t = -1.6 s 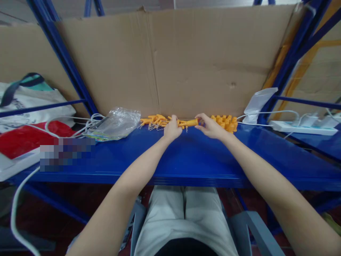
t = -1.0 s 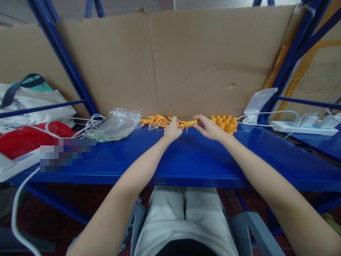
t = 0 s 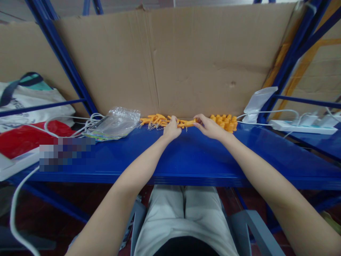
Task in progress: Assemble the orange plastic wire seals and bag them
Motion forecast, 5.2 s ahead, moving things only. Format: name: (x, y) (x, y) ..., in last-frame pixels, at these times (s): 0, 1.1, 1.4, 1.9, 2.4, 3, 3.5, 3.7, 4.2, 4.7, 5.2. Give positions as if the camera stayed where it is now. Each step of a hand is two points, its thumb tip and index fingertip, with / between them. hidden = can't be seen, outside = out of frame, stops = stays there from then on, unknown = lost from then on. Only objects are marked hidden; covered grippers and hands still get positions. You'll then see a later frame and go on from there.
orange T-handle piece with twisted wire: (180, 124) (181, 124) (180, 126) (180, 127) (180, 128) (180, 130) (195, 123) stops
orange flared plastic sleeve: (191, 123) (195, 122) (205, 115) (204, 126) (208, 131) (209, 126) stops
right hand: (193, 124)/(192, 119) (200, 124)/(193, 121) (207, 118)/(202, 113) (200, 127)/(200, 121) (203, 126)/(201, 124) (188, 137)/(184, 139) (195, 131)/(194, 128) (194, 133)/(193, 129) (195, 134)/(194, 133) stops

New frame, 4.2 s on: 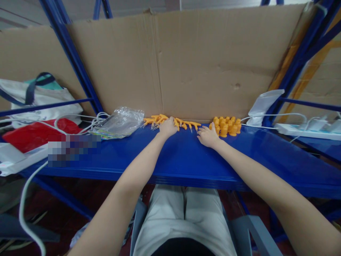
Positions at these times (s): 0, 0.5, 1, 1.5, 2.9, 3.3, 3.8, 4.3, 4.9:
orange T-handle piece with twisted wire: (196, 124) (196, 124) (196, 124) (196, 124) (198, 128) (198, 129) (196, 130) (189, 130) (185, 129)
left hand: (175, 125)/(174, 120) (127, 120)/(113, 115) (113, 122)/(97, 119) (156, 114)/(150, 100) (185, 134)/(187, 137) (185, 134)/(188, 136) (186, 134)/(190, 125) (189, 136)/(189, 132) (189, 135)/(187, 126)
right hand: (198, 135)/(196, 134) (198, 135)/(196, 134) (198, 135)/(196, 134) (198, 136)/(196, 136) (198, 137)/(197, 139) (201, 138)/(197, 140) (201, 126)/(197, 126) (201, 121)/(202, 119) (201, 121)/(202, 120)

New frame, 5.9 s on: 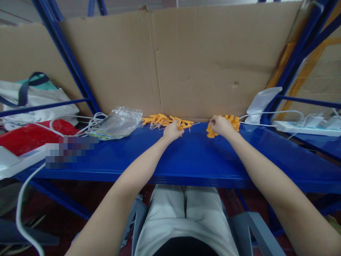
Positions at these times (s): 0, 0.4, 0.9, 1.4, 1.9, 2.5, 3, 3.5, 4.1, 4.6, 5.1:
orange flared plastic sleeve: (211, 130) (203, 134) (206, 129) (206, 128) (206, 129) (200, 129) (197, 128) stops
right hand: (209, 123)/(209, 125) (199, 139)/(203, 138) (204, 132)/(202, 129) (207, 131)/(202, 127) (206, 132)/(203, 128) (200, 131)/(194, 125) (198, 131)/(194, 117) (196, 124)/(196, 123) (197, 122)/(198, 131) (195, 125)/(198, 130) (195, 128)/(196, 125)

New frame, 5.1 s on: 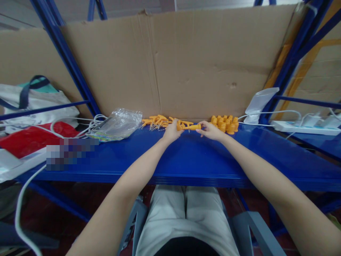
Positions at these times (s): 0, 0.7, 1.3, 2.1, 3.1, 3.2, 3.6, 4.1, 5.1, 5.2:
orange T-handle piece with twisted wire: (180, 127) (181, 128) (181, 127) (182, 127) (198, 128) (198, 128) (199, 128) (199, 129) (198, 125) (198, 125)
orange flared plastic sleeve: (195, 127) (195, 128) (196, 129) (197, 129) (203, 131) (203, 131) (203, 132) (200, 135) (200, 131) (200, 131)
left hand: (183, 131)/(180, 122) (183, 131)/(181, 122) (184, 131)/(181, 121) (184, 131)/(180, 118) (183, 132)/(183, 122) (183, 132)/(183, 123) (184, 136)/(185, 131) (187, 138)/(187, 134) (194, 140)/(194, 134) (194, 140)/(194, 134)
right hand: (195, 129)/(195, 125) (195, 121)/(200, 134) (197, 120)/(200, 133) (199, 119)/(197, 132) (198, 133)/(206, 131) (197, 133)/(205, 132) (201, 136)/(203, 131) (202, 135)/(205, 138) (200, 138)/(201, 137) (200, 138)/(201, 137)

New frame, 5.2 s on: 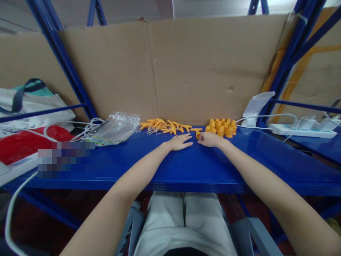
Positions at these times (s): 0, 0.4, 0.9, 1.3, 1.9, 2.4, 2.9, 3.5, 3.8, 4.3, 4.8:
orange T-handle piece with twisted wire: (186, 127) (186, 127) (186, 129) (188, 131) (179, 139) (179, 140) (179, 139) (176, 138) (176, 137) (179, 135) (181, 136)
orange flared plastic sleeve: (208, 129) (208, 129) (208, 129) (208, 129) (208, 129) (208, 129) (207, 130) (198, 140) (197, 139) (200, 134) (200, 134)
left hand: (192, 143)/(192, 137) (189, 137)/(191, 132) (188, 131)/(188, 133) (193, 132)/(191, 133) (182, 142)/(184, 141) (183, 142)/(184, 140) (181, 140)/(184, 141) (173, 139)/(174, 137) (172, 138)/(173, 136) (176, 137)/(177, 135) (180, 138)/(180, 137)
right hand: (198, 141)/(199, 140) (198, 141)/(199, 140) (198, 141)/(198, 140) (198, 141)/(199, 139) (199, 137)/(198, 135) (206, 137)/(205, 134) (204, 138)/(204, 133) (194, 140)/(192, 136) (193, 145)/(190, 138) (200, 137)/(198, 131) (201, 137)/(200, 133)

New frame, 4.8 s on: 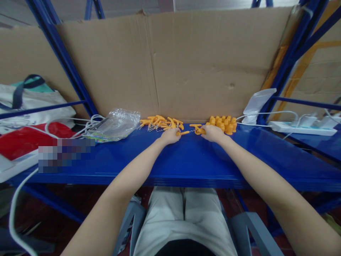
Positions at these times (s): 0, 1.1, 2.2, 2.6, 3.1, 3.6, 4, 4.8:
orange T-handle piece with twisted wire: (181, 133) (183, 134) (181, 130) (181, 129) (181, 129) (181, 128) (183, 123) (193, 126)
orange flared plastic sleeve: (200, 132) (198, 131) (196, 129) (195, 129) (196, 130) (194, 133) (190, 134) (195, 132)
left hand: (180, 135)/(180, 134) (184, 136)/(185, 132) (180, 132)/(182, 127) (180, 132)/(182, 127) (181, 132)/(184, 127) (178, 131)/(183, 126) (178, 125)/(186, 122) (191, 123)/(194, 125)
right hand: (202, 134)/(200, 130) (199, 134)/(193, 129) (195, 126)/(197, 130) (195, 125)/(196, 129) (198, 120)/(199, 136) (198, 126)/(203, 137) (200, 135)/(203, 140) (199, 136)/(200, 138)

